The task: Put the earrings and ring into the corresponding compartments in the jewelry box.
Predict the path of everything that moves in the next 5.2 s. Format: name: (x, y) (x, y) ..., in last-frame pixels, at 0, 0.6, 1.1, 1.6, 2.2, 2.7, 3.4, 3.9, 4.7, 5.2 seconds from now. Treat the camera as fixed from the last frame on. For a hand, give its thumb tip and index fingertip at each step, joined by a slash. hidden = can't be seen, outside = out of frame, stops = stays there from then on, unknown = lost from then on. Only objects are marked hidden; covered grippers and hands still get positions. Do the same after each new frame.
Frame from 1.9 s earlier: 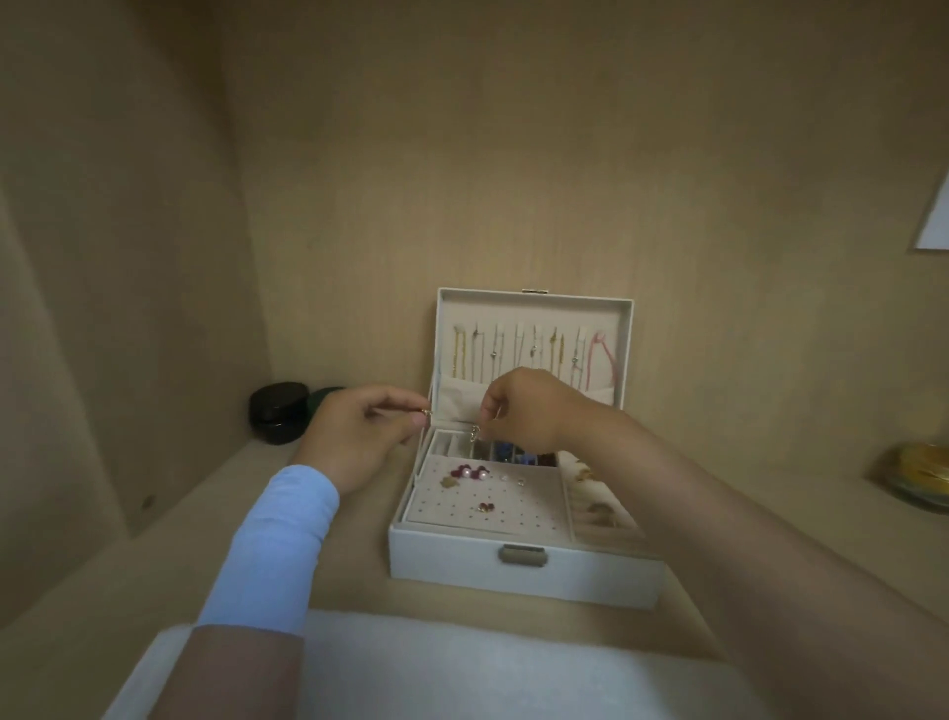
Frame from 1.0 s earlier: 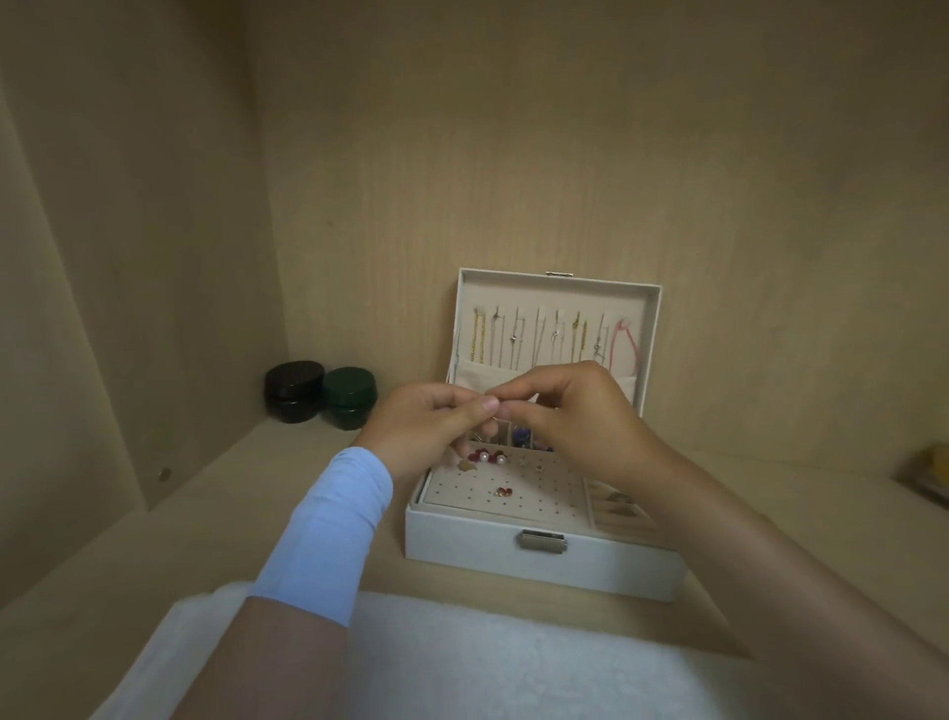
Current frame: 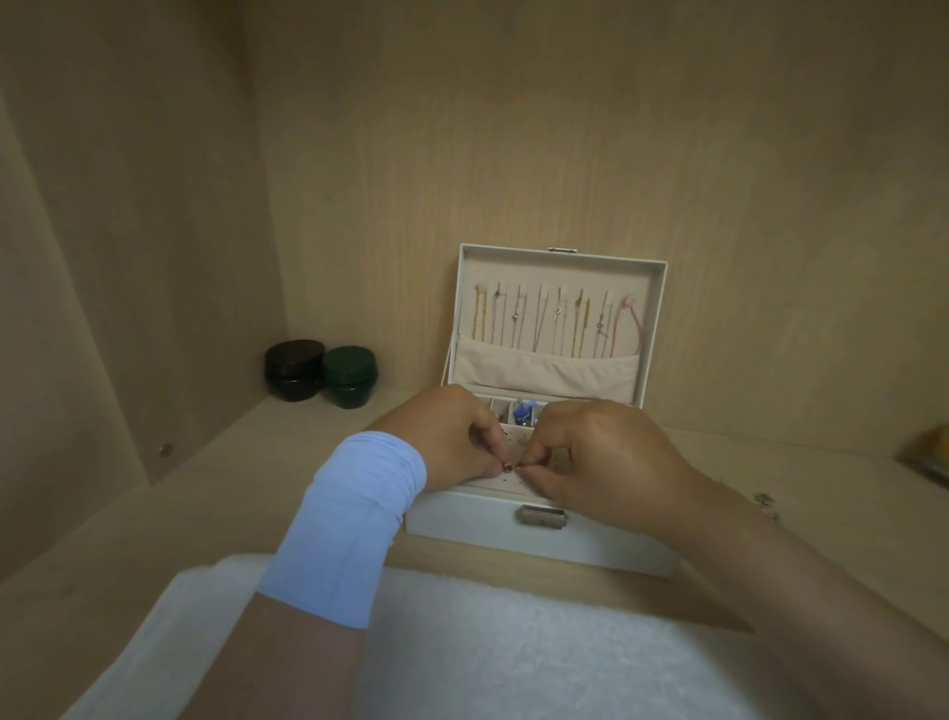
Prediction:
small silver stud earring: hidden hidden (769, 501) (768, 497) (732, 427) (596, 440) (540, 446) hidden hidden hidden
silver crystal earring: hidden hidden (747, 488) (725, 486) (711, 408) (561, 379) (505, 390) (480, 371) hidden hidden
left hand: (500, 463)/(516, 464) (533, 434)/(550, 436) (741, 442)/(752, 437) (718, 482)/(718, 481) (702, 410)/(693, 411) (550, 372)/(551, 379) (499, 382)/(505, 397) (467, 368)/(485, 370) (441, 377)/(452, 381) (447, 380)/(456, 384)
right hand: (525, 471)/(528, 476) (598, 410)/(584, 421) (794, 475)/(757, 467) (768, 501)/(771, 492) (741, 437)/(733, 427) (605, 446)/(593, 439) (541, 446)/(543, 444) (551, 456)/(552, 465) (460, 450)/(465, 457) (467, 460)/(470, 463)

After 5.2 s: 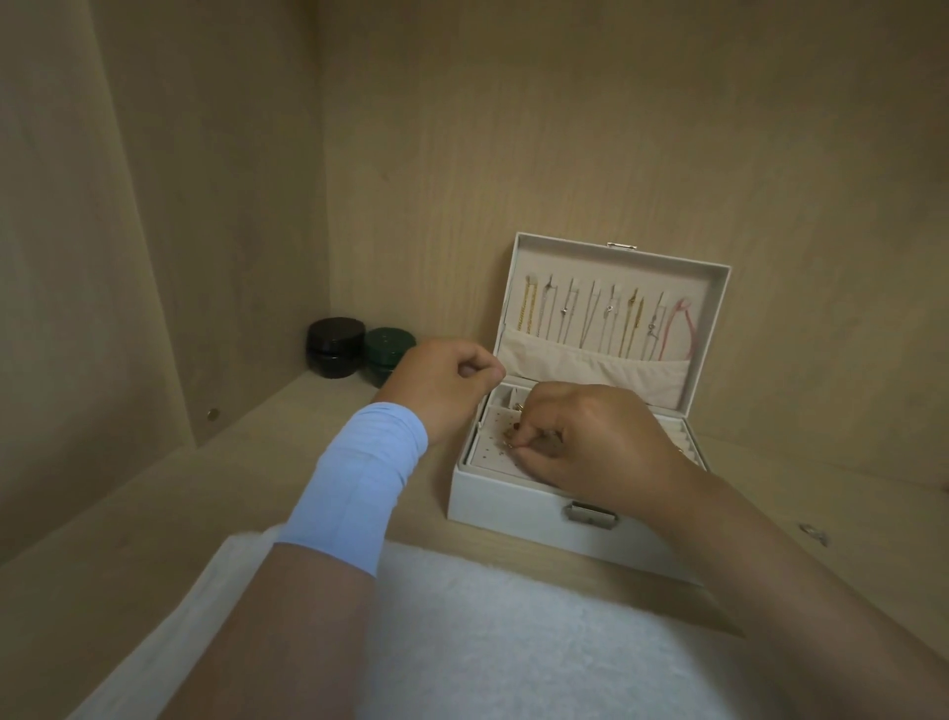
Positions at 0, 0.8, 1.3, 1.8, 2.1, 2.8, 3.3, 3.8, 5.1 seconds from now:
gold stud earring: hidden (527, 378) (518, 428) (519, 437) (525, 443) stops
silver crystal earring: hidden hidden hidden hidden (520, 373) (554, 371) (581, 409) (581, 461) (587, 459)
left hand: (500, 369)/(507, 374) (523, 379)/(533, 379) (498, 369)/(509, 376) (503, 367)/(511, 374) (523, 359)/(529, 362) (549, 371)/(562, 380) (553, 395)/(563, 399) (574, 463)/(589, 462) (757, 509)/(742, 491)
right hand: (515, 451)/(519, 454) (532, 383)/(526, 368) (518, 430)/(519, 431) (522, 440)/(526, 450) (562, 378)/(545, 367) (559, 376)/(559, 359) (582, 411)/(577, 406) (589, 450)/(591, 454) (815, 526)/(811, 524)

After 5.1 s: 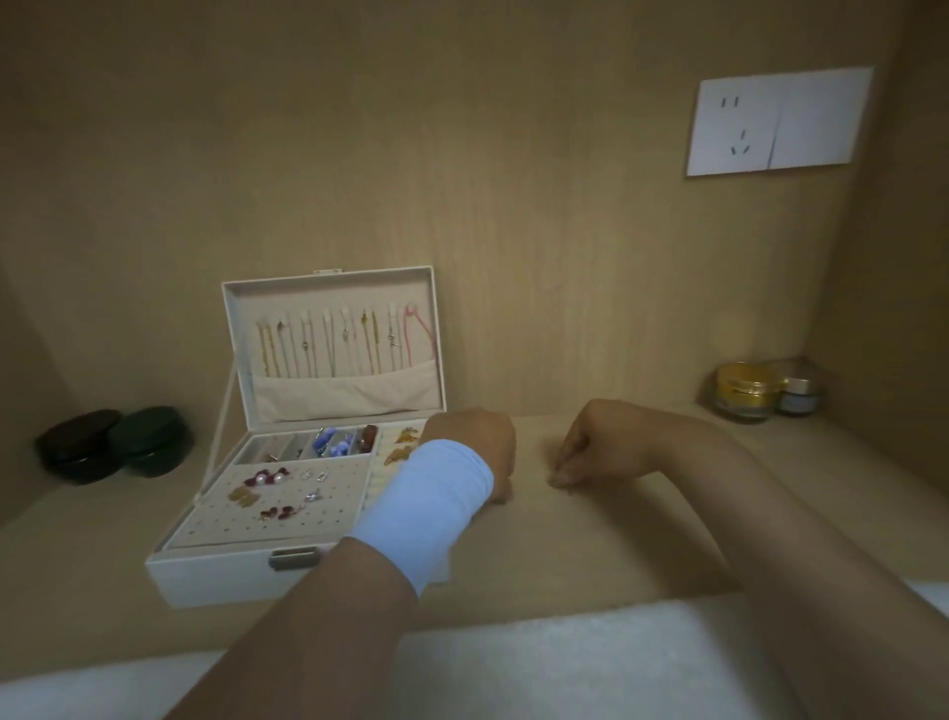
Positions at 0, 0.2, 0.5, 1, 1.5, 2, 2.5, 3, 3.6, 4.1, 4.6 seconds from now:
small silver earring: (555, 481) (558, 484) (549, 451) (440, 429) (295, 422) (281, 419) (298, 469) (302, 471) stops
small round silver earring: (504, 499) (508, 500) (504, 490) (435, 470) (359, 447) (273, 421) (278, 434) (272, 406) (326, 443) (331, 471) (336, 475)
left hand: (508, 482)/(501, 467) (510, 483)/(506, 475) (502, 466)/(509, 472) (438, 432)/(442, 438) (294, 421)/(307, 441) (255, 415)/(265, 424) (262, 429)/(267, 434) (246, 393)/(263, 402) (281, 436)/(300, 439) (292, 466)/(322, 468) (296, 470)/(322, 465)
right hand: (554, 481)/(557, 479) (557, 488)/(557, 485) (557, 462)/(554, 468) (449, 430)/(441, 427) (302, 429)/(291, 420) (289, 418)/(283, 411) (298, 458)/(292, 459) (263, 434)/(256, 405) (311, 449)/(315, 450) (326, 464)/(333, 466) (339, 456)/(337, 469)

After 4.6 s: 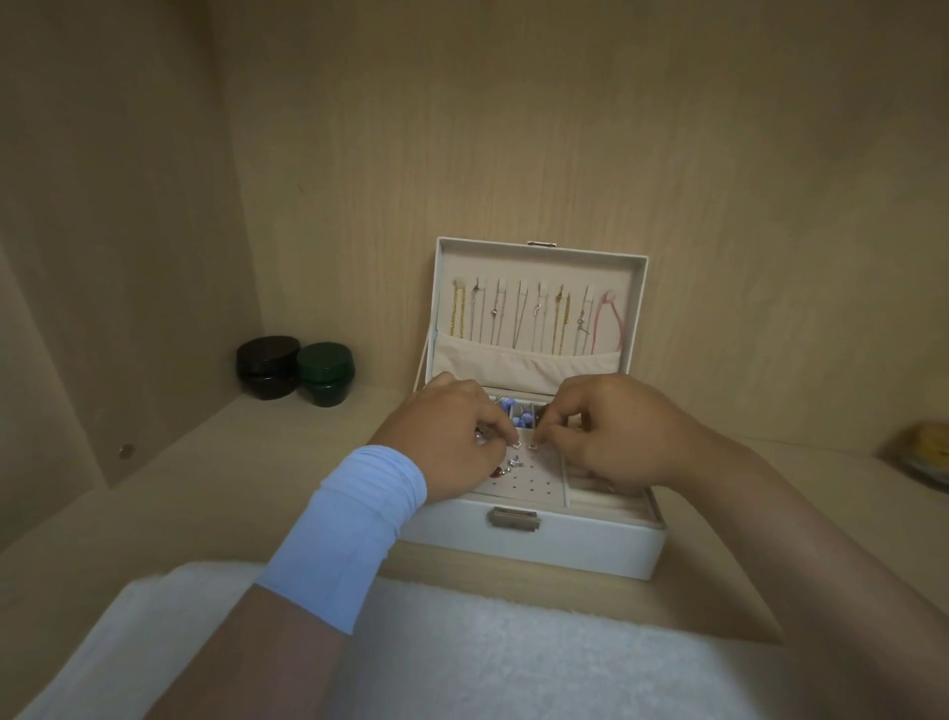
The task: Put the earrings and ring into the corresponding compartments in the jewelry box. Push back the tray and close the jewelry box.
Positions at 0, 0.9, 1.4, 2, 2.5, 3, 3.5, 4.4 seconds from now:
silver crystal earring: hidden (768, 517) (735, 427) (580, 407) (527, 454) (527, 456) (533, 465) (533, 465)
left hand: (504, 432)/(524, 433) (737, 498)/(749, 501) (725, 442)/(733, 449) (569, 407)/(571, 423) (519, 445)/(525, 453) (513, 453)/(525, 459) (498, 402)/(509, 394) (436, 208)/(439, 236)
right hand: (545, 428)/(539, 440) (765, 526)/(750, 513) (725, 425)/(731, 418) (578, 409)/(569, 397) (525, 453)/(521, 449) (533, 460)/(529, 464) (579, 395)/(561, 394) (666, 239)/(660, 251)

